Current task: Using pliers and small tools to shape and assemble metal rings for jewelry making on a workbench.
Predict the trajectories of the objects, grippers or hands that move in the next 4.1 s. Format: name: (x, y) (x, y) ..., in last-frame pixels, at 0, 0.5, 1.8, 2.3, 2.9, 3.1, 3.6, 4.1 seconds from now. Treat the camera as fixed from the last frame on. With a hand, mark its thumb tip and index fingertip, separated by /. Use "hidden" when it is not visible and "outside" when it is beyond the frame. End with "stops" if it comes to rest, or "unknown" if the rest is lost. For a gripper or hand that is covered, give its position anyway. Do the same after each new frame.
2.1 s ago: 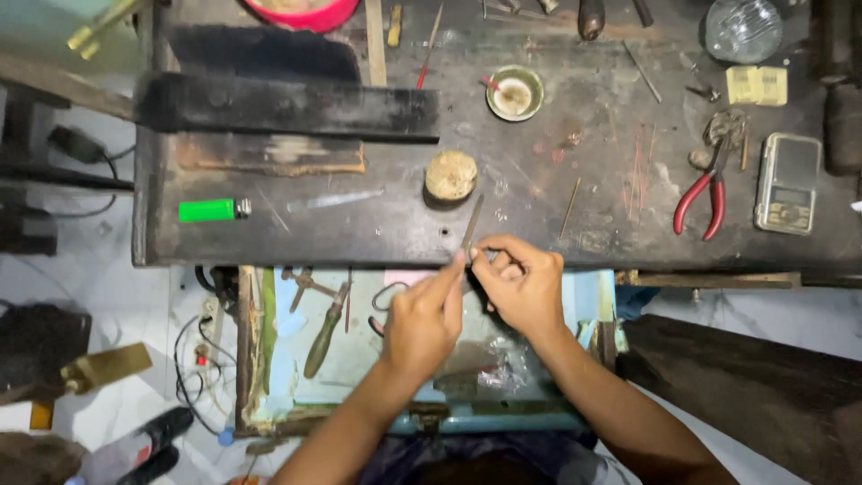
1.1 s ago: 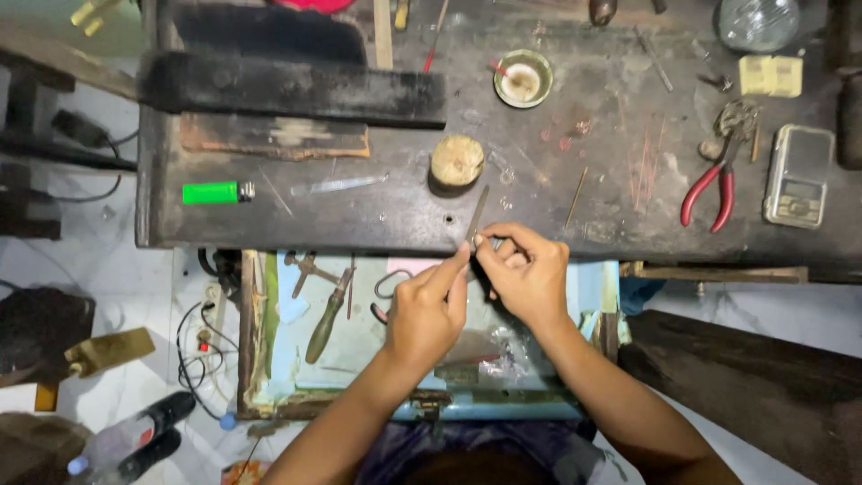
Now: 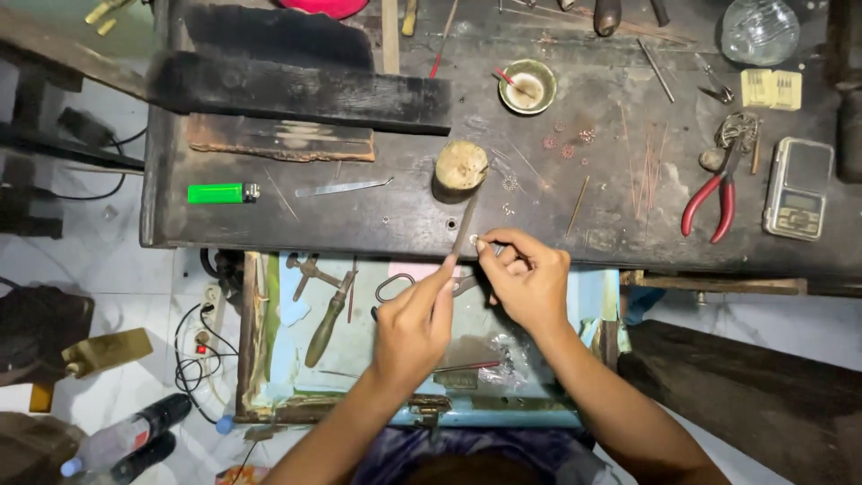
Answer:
slim flat metal file: (465, 225) (459, 260) (475, 225) (477, 214) (476, 224) (473, 231) (471, 214) (471, 238)
left hand: (449, 283)/(456, 262) (436, 322)/(444, 292) (462, 284)/(467, 264) (464, 270)/(471, 251) (460, 281)/(467, 260) (460, 290)/(467, 271) (462, 265)/(467, 248) (457, 297)/(463, 275)

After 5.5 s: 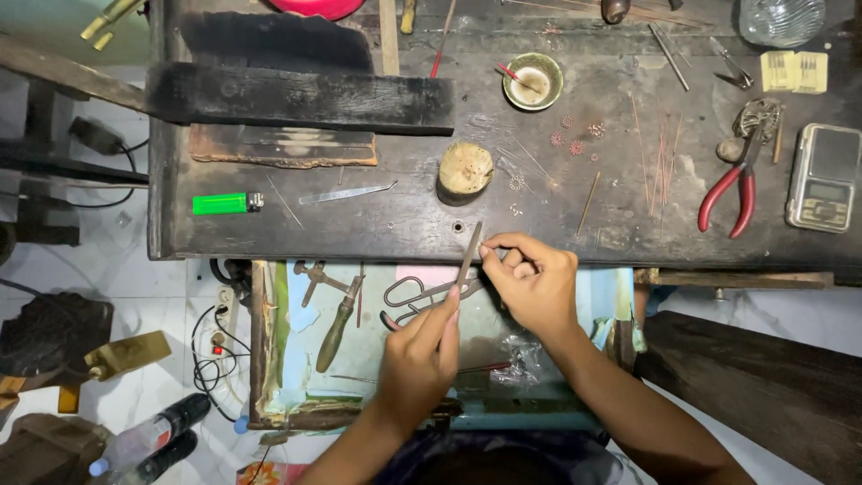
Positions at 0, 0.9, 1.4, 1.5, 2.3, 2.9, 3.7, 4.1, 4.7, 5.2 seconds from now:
slim flat metal file: (469, 255) (474, 250) (482, 211) (477, 241) (461, 262) (473, 248) (481, 209) (480, 210) (477, 211) (456, 257)
left hand: (452, 316)/(458, 288) (464, 308)/(471, 290) (463, 269)/(470, 252) (463, 295)/(470, 273) (446, 327)/(447, 298) (460, 309)/(468, 290) (462, 267)/(469, 250) (455, 274)/(468, 243) (455, 268)/(464, 240) (438, 321)/(442, 292)

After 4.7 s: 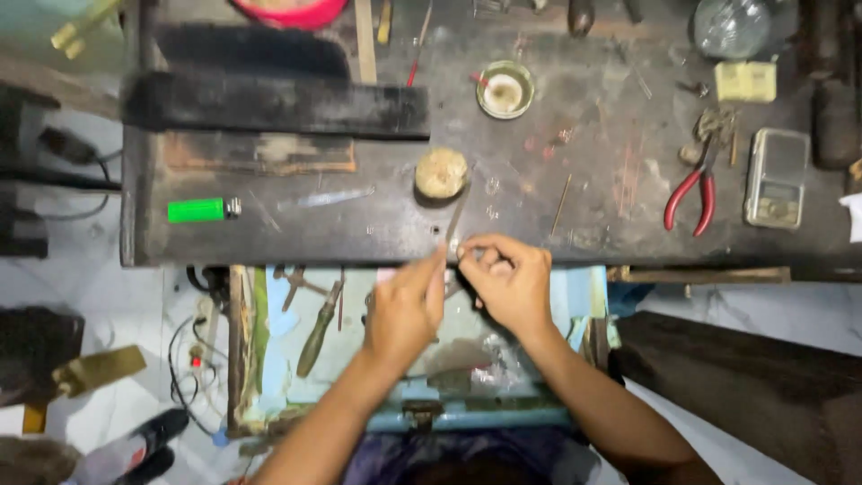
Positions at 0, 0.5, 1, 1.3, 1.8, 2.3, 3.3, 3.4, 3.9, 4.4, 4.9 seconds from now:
slim flat metal file: (457, 216) (436, 260) (454, 247) (457, 236) (455, 233) (454, 224) (452, 248) (458, 219) (453, 224) (449, 255) (457, 228)
left hand: (436, 272)/(444, 244) (419, 324)/(423, 295) (440, 310)/(449, 289) (444, 293)/(451, 276) (443, 289)/(449, 274) (435, 289)/(438, 264) (439, 307)/(447, 288) (442, 273)/(450, 255) (437, 286)/(443, 265) (438, 310)/(445, 292) (445, 279)/(449, 263)

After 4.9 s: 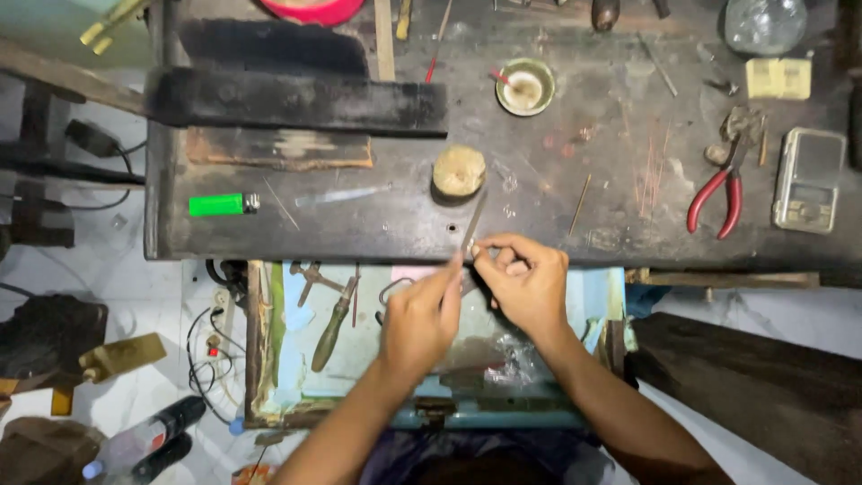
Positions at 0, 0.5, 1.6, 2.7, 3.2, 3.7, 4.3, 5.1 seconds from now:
slim flat metal file: (473, 225) (477, 215) (456, 266) (457, 265) (473, 228) (472, 227) (471, 223) (486, 232)
small metal ring: (473, 249) (474, 249) (474, 245) (474, 245) (476, 247) (477, 245) (473, 245) (509, 280)
left hand: (460, 276)/(464, 260) (456, 273)/(463, 247) (438, 328)/(444, 299) (439, 324)/(445, 296) (455, 281)/(463, 265) (455, 282)/(465, 264) (448, 272)/(455, 252) (461, 295)/(463, 267)
right hand: (479, 251)/(478, 244) (477, 251)/(476, 253) (476, 250)/(476, 254) (478, 248)/(477, 249) (481, 249)/(480, 242) (480, 248)/(479, 240) (480, 250)/(475, 239) (512, 285)/(512, 265)

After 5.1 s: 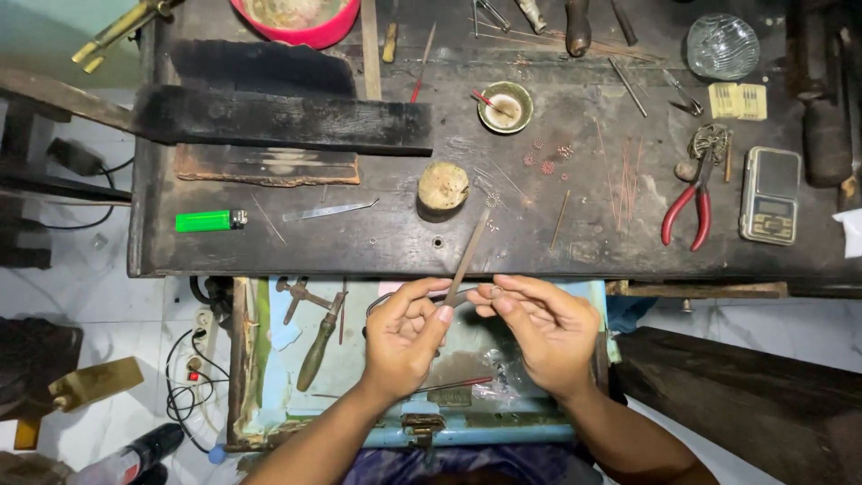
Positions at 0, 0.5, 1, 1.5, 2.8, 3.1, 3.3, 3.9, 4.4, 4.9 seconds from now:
slim flat metal file: (471, 247) (471, 247) (466, 247) (463, 246) (443, 275) (439, 278) (446, 265) (449, 227) (439, 242) (435, 241)
small metal ring: (494, 292) (502, 296) (496, 292) (495, 291) (453, 270) (450, 268) (452, 266) (448, 278) (455, 314) (457, 316)
left hand: (448, 309)/(450, 281) (448, 312)/(450, 283) (444, 311)/(447, 284) (436, 308)/(443, 285) (426, 325)/(436, 299) (422, 329)/(431, 302) (424, 313)/(436, 289) (427, 287)/(431, 253) (453, 319)/(451, 307) (446, 318)/(450, 309)
right hand: (497, 297)/(496, 278) (503, 307)/(507, 278) (492, 307)/(503, 271) (490, 306)/(501, 277) (457, 280)/(458, 277) (458, 284)/(453, 276) (460, 285)/(454, 280) (453, 281)/(453, 277) (466, 311)/(470, 313) (468, 315)/(473, 311)

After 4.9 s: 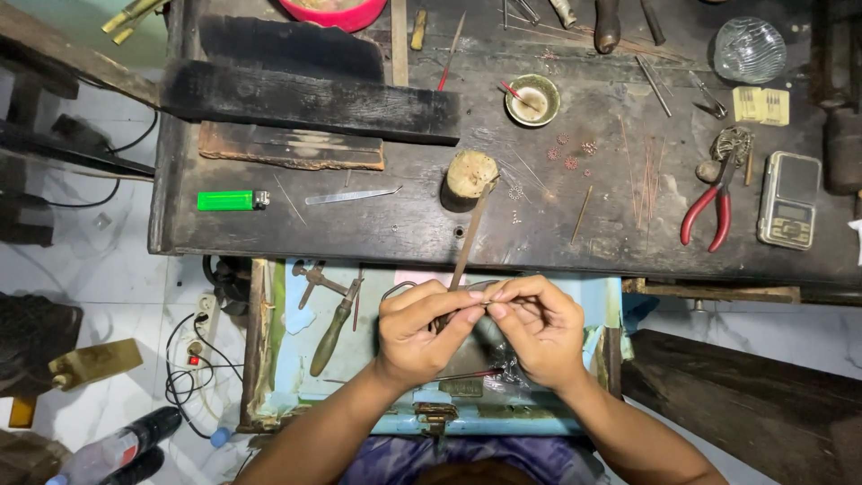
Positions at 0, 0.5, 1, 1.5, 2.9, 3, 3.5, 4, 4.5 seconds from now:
slim flat metal file: (473, 226) (467, 220) (472, 231) (417, 241) (407, 241) (404, 239) (406, 238) (393, 241) (380, 238)
small metal ring: (486, 303) (485, 276) (487, 252) (463, 291) (454, 286) (453, 284) (445, 275) (438, 280) (429, 275)
left hand: (481, 304)/(485, 295) (460, 290)/(467, 273) (448, 295)/(452, 264) (450, 293)/(449, 281) (444, 288)/(445, 287) (445, 288)/(446, 289) (435, 283)/(442, 275) (430, 286)/(433, 278) (424, 280)/(421, 271)
right hand: (494, 304)/(499, 301) (495, 278)/(494, 263) (494, 254)/(489, 252) (478, 290)/(481, 283) (678, 45)/(681, 30) (674, 40)/(680, 24) (685, 57)/(691, 42) (710, 191)/(738, 187) (456, 355)/(450, 330)

